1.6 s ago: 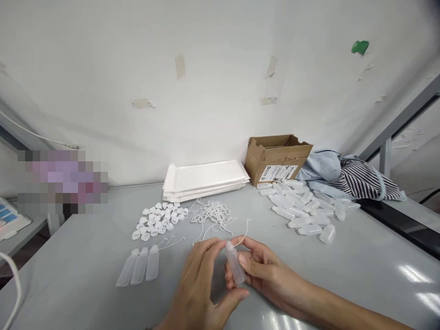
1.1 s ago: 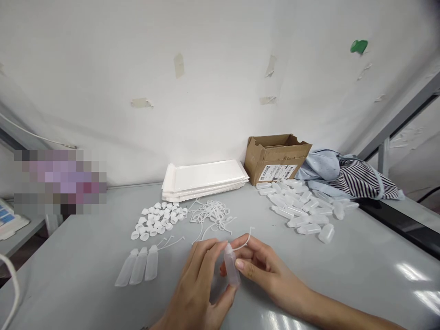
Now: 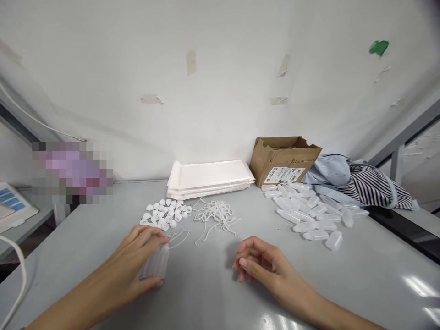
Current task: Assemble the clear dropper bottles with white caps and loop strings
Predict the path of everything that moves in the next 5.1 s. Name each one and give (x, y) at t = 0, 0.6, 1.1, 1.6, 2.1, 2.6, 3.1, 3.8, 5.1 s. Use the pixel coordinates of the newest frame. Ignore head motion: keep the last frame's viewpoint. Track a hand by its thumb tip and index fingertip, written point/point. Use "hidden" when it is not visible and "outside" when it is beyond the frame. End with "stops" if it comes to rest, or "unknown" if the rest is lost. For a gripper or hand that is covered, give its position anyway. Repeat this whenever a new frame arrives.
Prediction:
clear dropper bottle: (287, 215) (287, 215) (287, 215) (287, 215) (289, 217) (251, 255) (253, 255) (251, 257) (249, 258)
white loop string: hidden hidden hidden hidden (216, 224) (242, 226) (249, 231) (249, 235) (261, 242)
left hand: (158, 270)/(171, 250) (177, 251)/(181, 223) (215, 229)/(219, 235) (210, 233)/(211, 240) (214, 225)/(212, 231) (232, 246)/(236, 254) (235, 254)/(240, 249) (240, 256)/(240, 248) (235, 255)/(240, 243)
right hand: (238, 257)/(237, 257) (240, 254)/(240, 260) (278, 210)/(275, 212) (292, 209)/(288, 207) (288, 218)/(282, 214) (250, 264)/(240, 250) (251, 263)/(243, 249) (247, 269)/(246, 256) (249, 275)/(236, 245)

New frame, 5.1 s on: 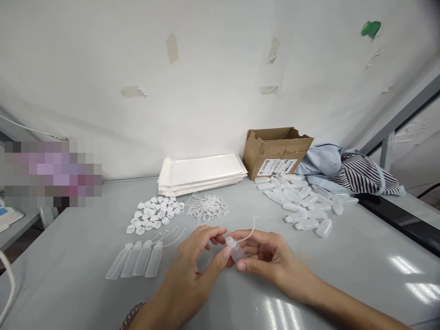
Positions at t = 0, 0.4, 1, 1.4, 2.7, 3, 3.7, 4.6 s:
clear dropper bottle: (236, 251) (236, 249) (212, 254) (167, 257) (167, 263) stops
clear dropper bottle: hidden hidden hidden hidden hidden hidden (285, 202) (258, 213)
white loop string: (249, 235) (247, 228) (228, 234) (187, 240) hidden hidden (182, 237) (182, 237)
white loop string: hidden hidden hidden hidden hidden hidden (198, 212) (217, 219)
left hand: (225, 248)/(230, 237) (237, 267)/(236, 233) (205, 267)/(218, 237) (161, 270)/(176, 242) (209, 233)/(211, 220) (201, 234)/(204, 224) (196, 214)/(192, 222) (203, 230)/(200, 227)
right hand: (237, 267)/(225, 238) (236, 260)/(229, 240) (237, 242)/(235, 231) (246, 220)/(245, 215) (253, 218)/(252, 214) (255, 219)/(253, 214) (284, 202)/(276, 200) (257, 213)/(255, 215)

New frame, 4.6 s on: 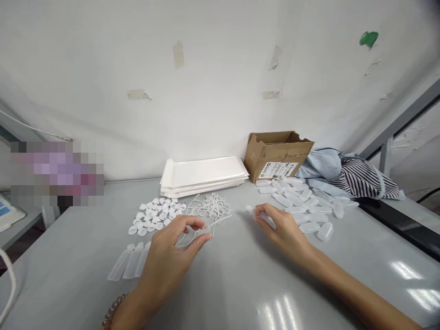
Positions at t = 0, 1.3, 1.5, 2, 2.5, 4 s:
clear dropper bottle: (260, 215) (238, 253) (241, 258) (239, 259) (235, 257) (236, 254)
white loop string: (219, 221) (233, 240) (239, 242) (233, 231) (233, 232) (232, 228)
left hand: (206, 232)/(202, 228) (226, 246)/(233, 248) (230, 254)/(238, 249) (229, 244)/(237, 257) (232, 249)/(238, 251) (231, 247)/(236, 241)
right hand: (259, 216)/(256, 217) (244, 264)/(247, 268) (243, 268)/(249, 272) (239, 266)/(240, 249) (235, 269)/(231, 256) (235, 269)/(235, 254)

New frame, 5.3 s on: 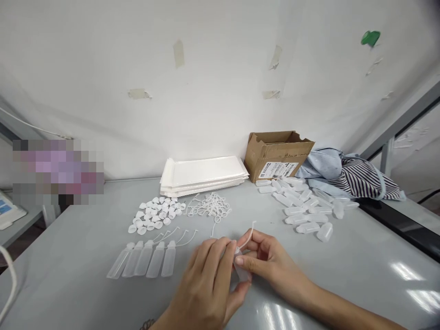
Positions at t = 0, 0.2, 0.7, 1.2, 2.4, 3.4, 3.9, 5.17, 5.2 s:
clear dropper bottle: (241, 269) (239, 270) (196, 271) (179, 260) (178, 254) stops
clear dropper bottle: (295, 219) (295, 219) (295, 219) (295, 219) (295, 219) (295, 219) (297, 219) (251, 261) (251, 261)
white loop string: (249, 237) (250, 240) (215, 252) (196, 240) (194, 233) (199, 232) stops
white loop string: (214, 225) (214, 225) (214, 225) (214, 225) (214, 225) (228, 233) (226, 249) (225, 242) (225, 242)
left hand: (239, 273)/(235, 248) (232, 275)/(239, 253) (184, 282)/(202, 260) (172, 269)/(186, 250) (177, 260)/(186, 241) (210, 259)/(226, 258) (204, 270)/(222, 268) (210, 242)/(211, 244) (210, 242)/(211, 244)
right hand: (235, 263)/(238, 252) (234, 262)/(238, 253) (229, 258)/(228, 261) (227, 258)/(227, 258) (239, 238)/(237, 241) (296, 210)/(286, 210) (301, 221)/(290, 220) (251, 274)/(242, 256) (251, 275)/(242, 255)

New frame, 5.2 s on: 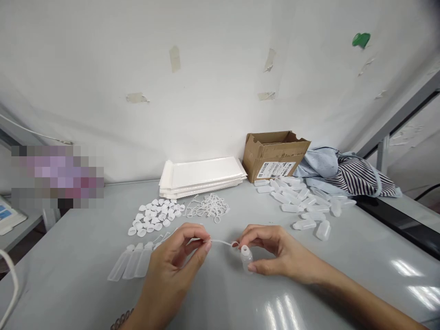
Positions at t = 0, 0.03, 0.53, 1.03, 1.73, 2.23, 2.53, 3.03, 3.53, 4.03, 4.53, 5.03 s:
clear dropper bottle: (247, 258) (247, 258) (248, 262) (245, 270) (239, 265) (243, 255) (245, 266) (238, 271) (204, 249) (191, 254) (189, 254) (186, 256)
white loop string: (223, 242) (223, 242) (226, 255) (217, 249) (228, 259) (232, 223) (252, 244) (253, 250) (219, 228) (205, 235) stops
left hand: (208, 242)/(210, 244) (208, 242)/(210, 244) (223, 267)/(230, 244) (220, 252)/(224, 253) (228, 264)/(231, 271) (195, 240)/(207, 222) (241, 298)/(234, 244) (233, 278)/(236, 250) (200, 257)/(209, 235) (189, 264)/(195, 248) (189, 264)/(194, 248) (185, 264)/(191, 250)
right hand: (249, 273)/(240, 255) (249, 273)/(240, 255) (254, 280)/(243, 259) (248, 287)/(239, 265) (238, 282)/(233, 260) (243, 246)/(237, 241) (246, 263)/(236, 252) (242, 271)/(226, 259) (234, 270)/(229, 259) (233, 269)/(232, 267) stops

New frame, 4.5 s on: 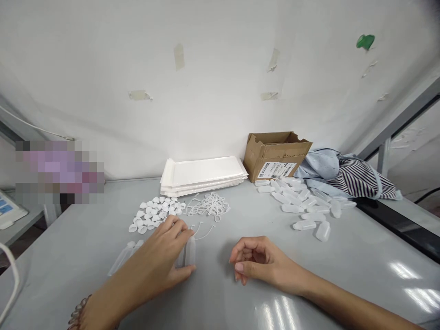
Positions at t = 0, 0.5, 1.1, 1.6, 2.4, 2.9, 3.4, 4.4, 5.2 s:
clear dropper bottle: (305, 225) (305, 225) (305, 225) (303, 224) (300, 224) (260, 228) (248, 247) (242, 261) (244, 263)
white loop string: hidden hidden hidden hidden (219, 207) (221, 200) (231, 219) (250, 268) (247, 248)
left hand: (189, 261)/(194, 246) (186, 262)/(192, 247) (194, 233)/(193, 222) (229, 258)/(220, 232) (214, 235)/(224, 220) (208, 238)/(223, 220) (220, 252)/(234, 240) (231, 251)/(235, 257) (228, 252)/(231, 261)
right hand: (234, 269)/(233, 267) (234, 268)/(233, 266) (248, 224)/(248, 229) (285, 204)/(280, 204) (309, 228)/(296, 227) (256, 231)/(252, 226) (244, 255)/(239, 246) (244, 265)/(230, 250) (237, 278)/(232, 255)

